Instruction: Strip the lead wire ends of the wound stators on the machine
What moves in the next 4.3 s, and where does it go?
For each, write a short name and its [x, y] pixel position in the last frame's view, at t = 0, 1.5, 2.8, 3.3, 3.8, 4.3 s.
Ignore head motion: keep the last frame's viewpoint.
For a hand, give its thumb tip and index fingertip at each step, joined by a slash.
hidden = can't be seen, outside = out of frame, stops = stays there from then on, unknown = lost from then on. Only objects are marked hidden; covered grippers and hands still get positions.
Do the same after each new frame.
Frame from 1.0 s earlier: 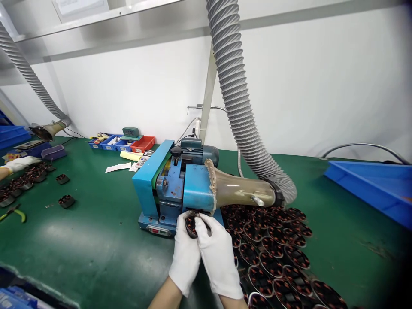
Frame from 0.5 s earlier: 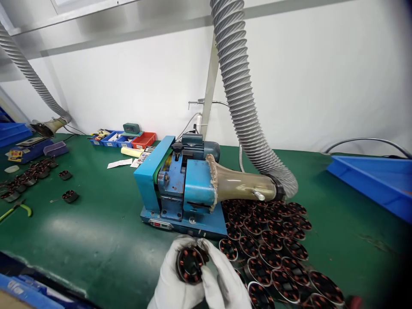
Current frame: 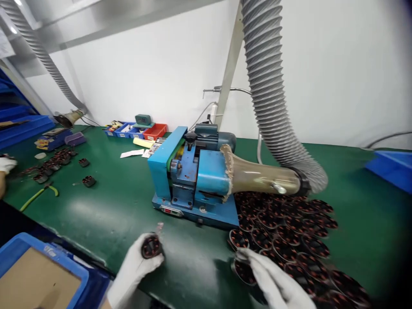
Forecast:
wound stator with copper coils: [151, 246] [72, 185] stops
wound stator with copper coils: [245, 270] [212, 242] [207, 207] [216, 244] [216, 262] [243, 272]
left hand: [158, 248]/[155, 238] [218, 246]/[209, 221] [213, 213]/[204, 199] [221, 253]/[204, 226] [220, 281]/[209, 229] [237, 275]/[219, 253]
right hand: [258, 268]/[244, 255] [221, 231]/[222, 217] [213, 203]/[208, 201] [220, 239]/[216, 227] [258, 249]/[228, 239] [240, 237]/[234, 230]

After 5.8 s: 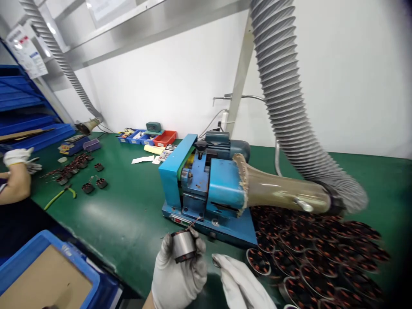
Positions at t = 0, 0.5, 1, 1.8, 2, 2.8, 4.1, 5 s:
wound stator with copper coils: [183, 245] [94, 191] stops
wound stator with copper coils: [259, 261] [259, 261] [259, 261] [244, 304] outside [224, 240] [232, 277] [240, 287]
left hand: [170, 236]/[194, 234] [116, 218]/[104, 209] [188, 263]/[180, 273] outside/[241, 279] outside/[253, 285] [228, 245]/[221, 227] [245, 294]/[231, 254] [247, 290]/[233, 256]

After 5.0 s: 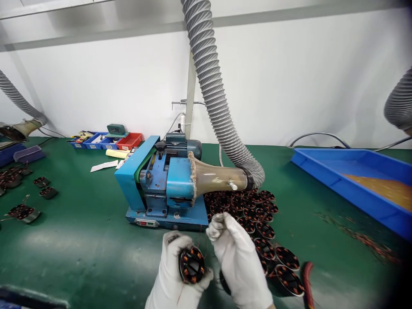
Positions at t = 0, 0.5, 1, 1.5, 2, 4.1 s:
wound stator with copper coils: [192, 264] [175, 221] [179, 215] [180, 255] [184, 257] hidden
left hand: [197, 265]/[185, 240] [184, 223]/[177, 212] [185, 217]/[181, 206] [185, 262]/[177, 228] [191, 263]/[185, 237] [153, 266]/[146, 238]
right hand: [220, 223]/[214, 222] [177, 213]/[176, 209] [180, 206]/[177, 205] [178, 238]/[178, 241] [181, 229]/[181, 229] [224, 295]/[222, 287]

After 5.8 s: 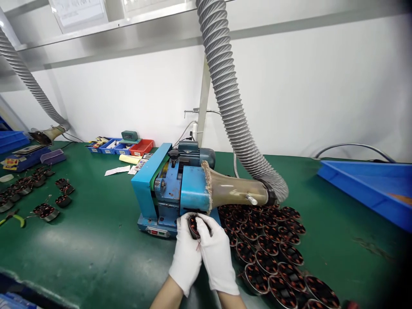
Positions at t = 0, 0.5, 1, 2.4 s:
wound stator with copper coils: [196, 226] [197, 275] [209, 300] [190, 223]
left hand: [200, 229]/[195, 215] [208, 296]/[199, 249] outside/[207, 269] [200, 225]/[190, 213]
right hand: [198, 218]/[193, 216] [220, 263]/[213, 247] [252, 260]/[242, 266] [194, 214]/[190, 214]

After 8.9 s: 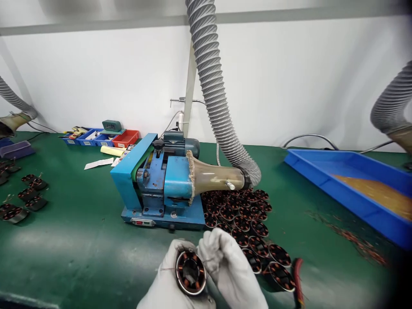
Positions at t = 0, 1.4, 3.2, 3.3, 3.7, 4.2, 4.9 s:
wound stator with copper coils: hidden [175, 211] [106, 267] [86, 254] [38, 209] stops
wound stator with copper coils: [223, 232] [223, 232] [223, 232] [223, 232] [219, 246] [191, 274] [179, 226]
right hand: [218, 237]/[212, 249] [177, 208]/[176, 204] [236, 252]/[230, 247] [246, 247]/[241, 242] [216, 251]/[217, 252] [219, 253]/[209, 242] [177, 225]/[178, 214]

